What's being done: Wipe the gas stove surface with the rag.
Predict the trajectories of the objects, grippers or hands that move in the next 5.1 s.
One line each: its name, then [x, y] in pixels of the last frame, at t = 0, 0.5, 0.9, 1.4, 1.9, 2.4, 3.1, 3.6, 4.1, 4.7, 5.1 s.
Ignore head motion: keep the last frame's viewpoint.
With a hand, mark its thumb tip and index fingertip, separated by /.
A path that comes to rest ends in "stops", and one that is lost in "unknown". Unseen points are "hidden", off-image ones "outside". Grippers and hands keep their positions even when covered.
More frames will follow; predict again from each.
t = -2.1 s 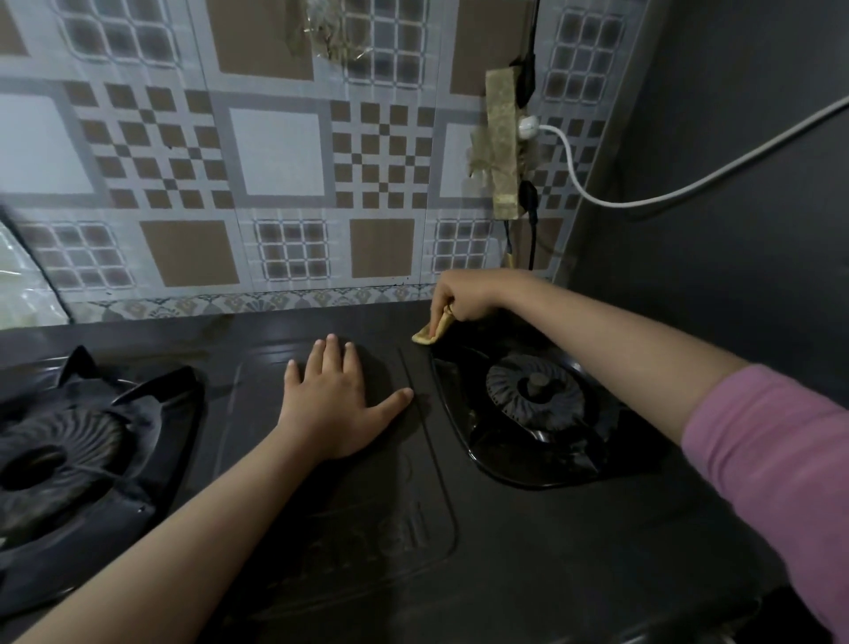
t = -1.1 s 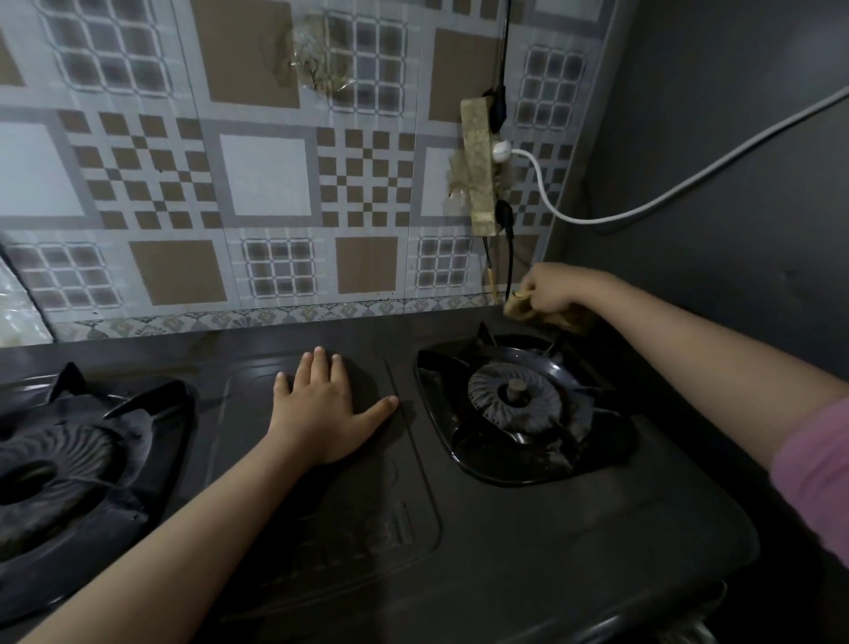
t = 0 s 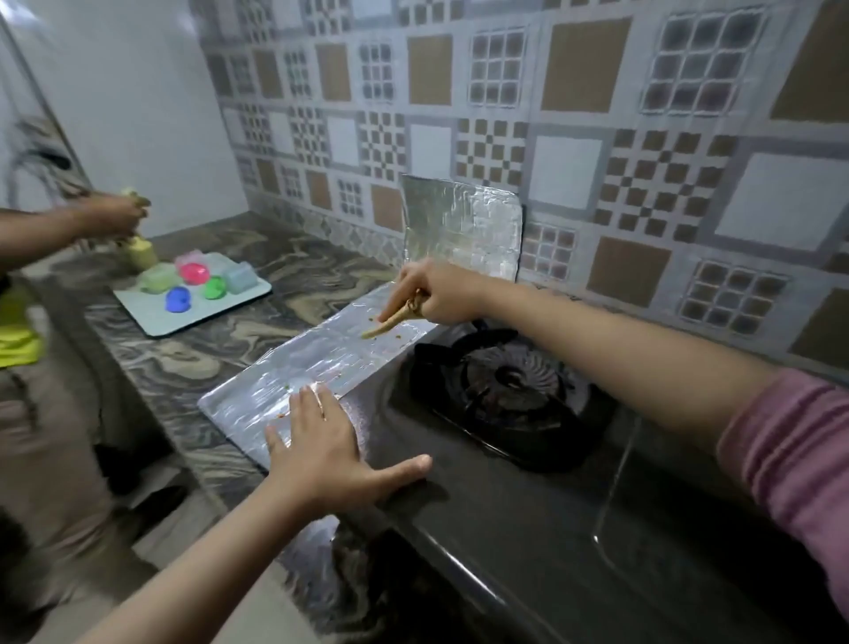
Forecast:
yellow rag: [395, 319] [369, 382] [396, 433] [414, 391] [398, 364] [418, 335] [468, 305] [531, 308] [431, 317] [481, 291] [504, 299]
left hand: [432, 461]/[324, 380] [425, 482]/[325, 390] [422, 492]/[325, 391] [421, 458]/[336, 376] [436, 419]/[359, 366] [434, 421]/[359, 368] [445, 431]/[389, 359] stops
right hand: [423, 305]/[383, 314] [414, 383]/[396, 389] [443, 441]/[399, 441] [451, 352]/[405, 392] [419, 334]/[396, 371] [438, 317]/[417, 343] [495, 292]/[486, 309] [559, 305]/[549, 317] [464, 298]/[428, 314] [508, 285]/[479, 290] [543, 294]/[503, 307]

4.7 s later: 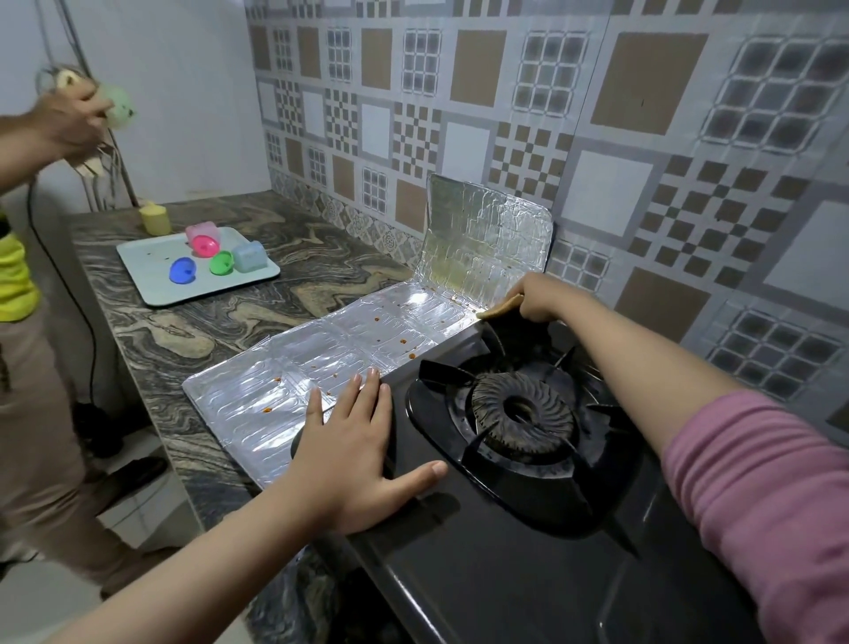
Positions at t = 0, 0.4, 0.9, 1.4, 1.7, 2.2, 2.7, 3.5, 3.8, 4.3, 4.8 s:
yellow rag: [500, 308] [524, 320] [564, 341] [577, 344] [588, 350] [631, 392] [682, 434] [663, 378] [653, 391] [653, 419] [646, 465]
right hand: [530, 306]/[497, 307] [567, 322]/[521, 329] [610, 359]/[577, 365] [619, 371]/[603, 379] [631, 378]/[621, 381] [678, 421]/[624, 406] [742, 440]/[708, 451] [719, 410]/[646, 364] [704, 424]/[648, 373] [701, 456]/[642, 405] [682, 517]/[654, 488]

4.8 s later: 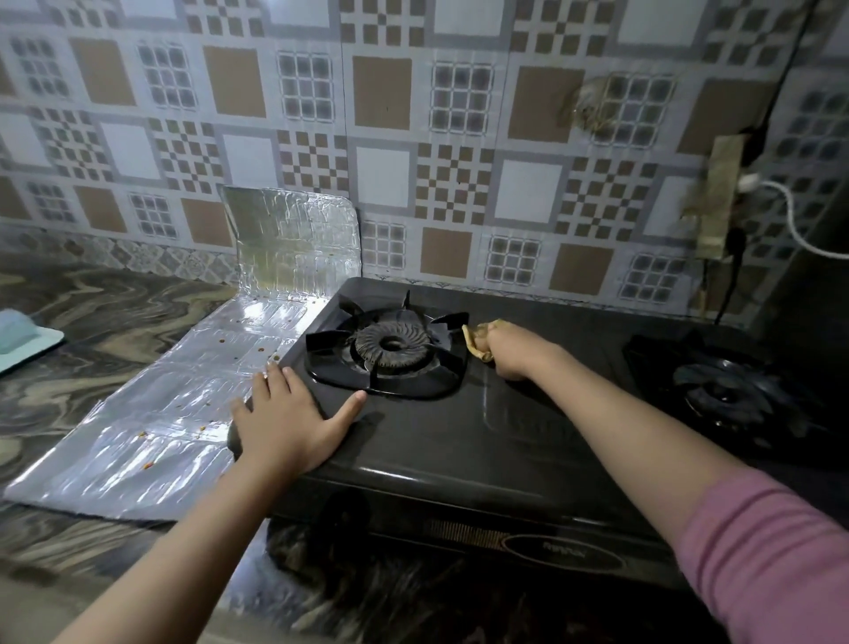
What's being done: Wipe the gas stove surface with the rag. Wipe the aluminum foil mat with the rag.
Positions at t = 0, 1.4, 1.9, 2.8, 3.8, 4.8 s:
yellow rag: [476, 341] [86, 409] [155, 373] [111, 482] [109, 515] [147, 535]
aluminum foil mat: [232, 352] [232, 352] [232, 352] [216, 342] [219, 348] [223, 347]
left hand: [362, 394]/[285, 366] [64, 379]/[47, 402] [133, 454]/[79, 457] [115, 519]/[26, 473] [109, 537]/[11, 488] [111, 531]/[9, 488]
right hand: [502, 358]/[485, 354] [76, 454]/[84, 402] [166, 353]/[152, 370] [150, 466]/[87, 485] [146, 496]/[100, 521] [169, 531]/[136, 558]

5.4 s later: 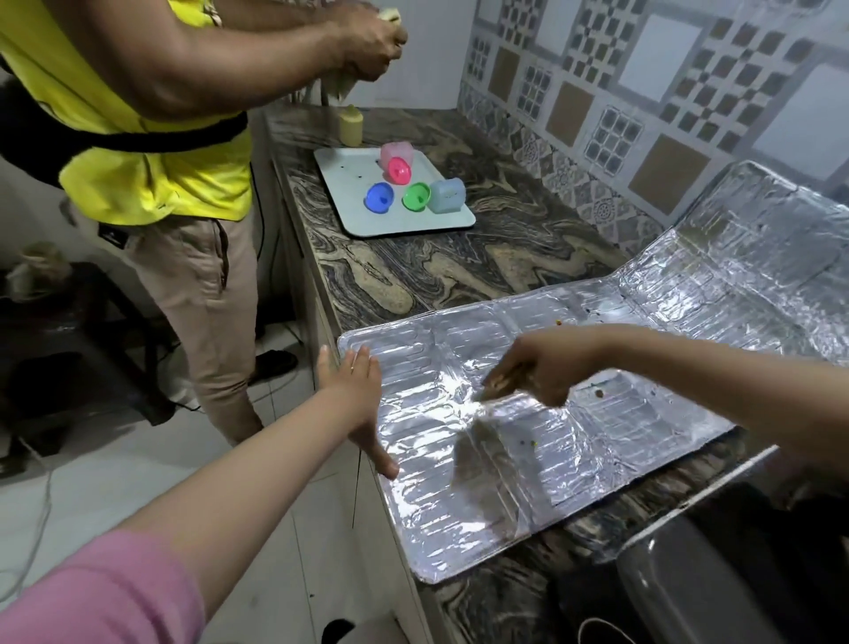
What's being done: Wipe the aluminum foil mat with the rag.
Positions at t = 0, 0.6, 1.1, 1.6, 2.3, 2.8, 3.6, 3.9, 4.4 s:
yellow rag: [504, 382] [448, 357] [506, 472] [538, 420] [457, 344] [552, 503] [461, 337] [478, 367] [566, 500]
aluminum foil mat: [610, 378] [587, 377] [595, 366] [586, 357] [564, 380] [563, 382] [528, 393] [528, 398] [515, 402]
left hand: [397, 472]/[371, 349] [445, 492]/[415, 361] [446, 491]/[415, 361] [427, 500]/[402, 366] [460, 496]/[427, 374] [461, 497]/[426, 374] [506, 477]/[454, 371] stops
right hand: [546, 375]/[487, 387] [472, 377]/[438, 345] [559, 467]/[493, 472] [596, 415]/[534, 430] [489, 362]/[449, 331] [603, 482]/[544, 504] [491, 348]/[460, 324] [514, 388]/[472, 350] [612, 475]/[554, 498]

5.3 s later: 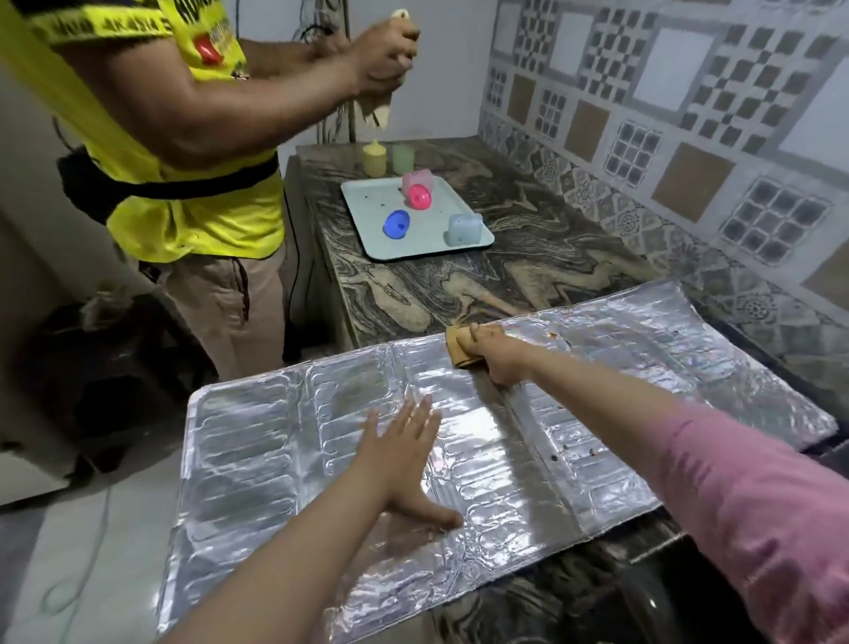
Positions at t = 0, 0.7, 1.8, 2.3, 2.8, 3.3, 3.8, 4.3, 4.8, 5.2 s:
yellow rag: [464, 344] [580, 525] [460, 352] [537, 479] [560, 406] [489, 350] [553, 443] [593, 485] [475, 355] [474, 353]
aluminum foil mat: [478, 438] [469, 447] [463, 441] [466, 448] [468, 447] [452, 451] [454, 451] [455, 453] [436, 462] [459, 450]
left hand: [460, 521]/[440, 405] [458, 525]/[438, 406] [497, 485]/[465, 400] [498, 486]/[464, 400] [476, 496]/[448, 405] [471, 496]/[443, 406] [467, 495]/[440, 404] [462, 504]/[437, 409] [444, 506]/[419, 413] [512, 469]/[476, 392]
right hand: [491, 368]/[463, 338] [620, 493]/[575, 528] [490, 375]/[464, 345] [591, 474]/[531, 479] [588, 390]/[561, 411] [509, 373]/[483, 342] [607, 434]/[539, 441] [631, 438]/[594, 469] [502, 378]/[482, 358] [499, 387]/[480, 350]

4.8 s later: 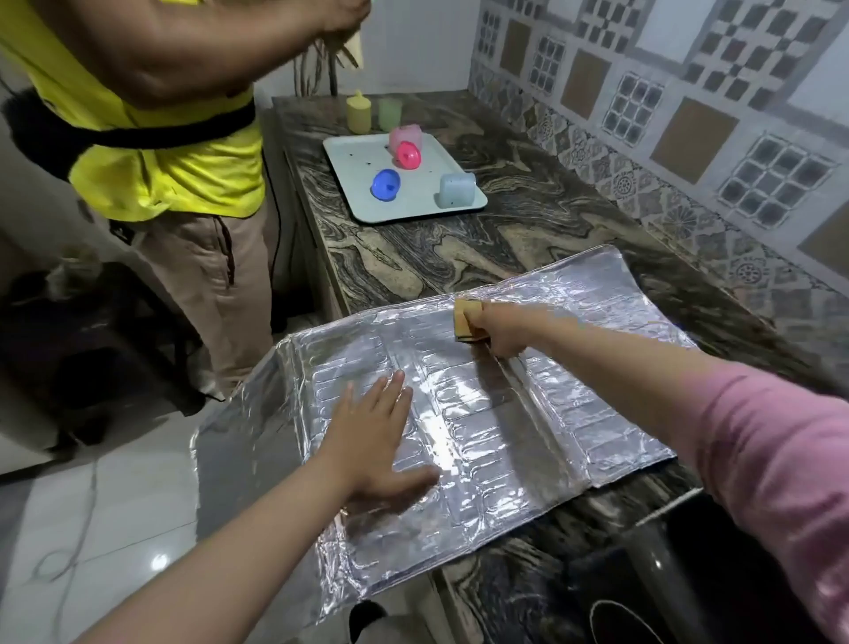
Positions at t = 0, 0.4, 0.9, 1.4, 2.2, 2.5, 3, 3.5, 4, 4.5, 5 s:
yellow rag: [468, 320] [466, 319] [491, 354] [551, 444] [473, 316] [505, 351] [602, 463] [556, 343] [508, 322] [563, 297] [497, 332]
aluminum foil mat: [431, 428] [453, 415] [448, 415] [457, 421] stops
left hand: [440, 471]/[412, 379] [507, 432]/[470, 357] [500, 432]/[469, 359] [496, 441]/[466, 364] [507, 437]/[477, 360] stops
right hand: [495, 343]/[475, 323] [492, 352]/[472, 315] [519, 379]/[488, 349] [603, 418]/[545, 444] [500, 339]/[478, 312] [543, 359]/[498, 344] [649, 420]/[596, 461] [584, 337]/[541, 344] [546, 344]/[501, 310] [590, 323]/[567, 287] [534, 350]/[491, 323]

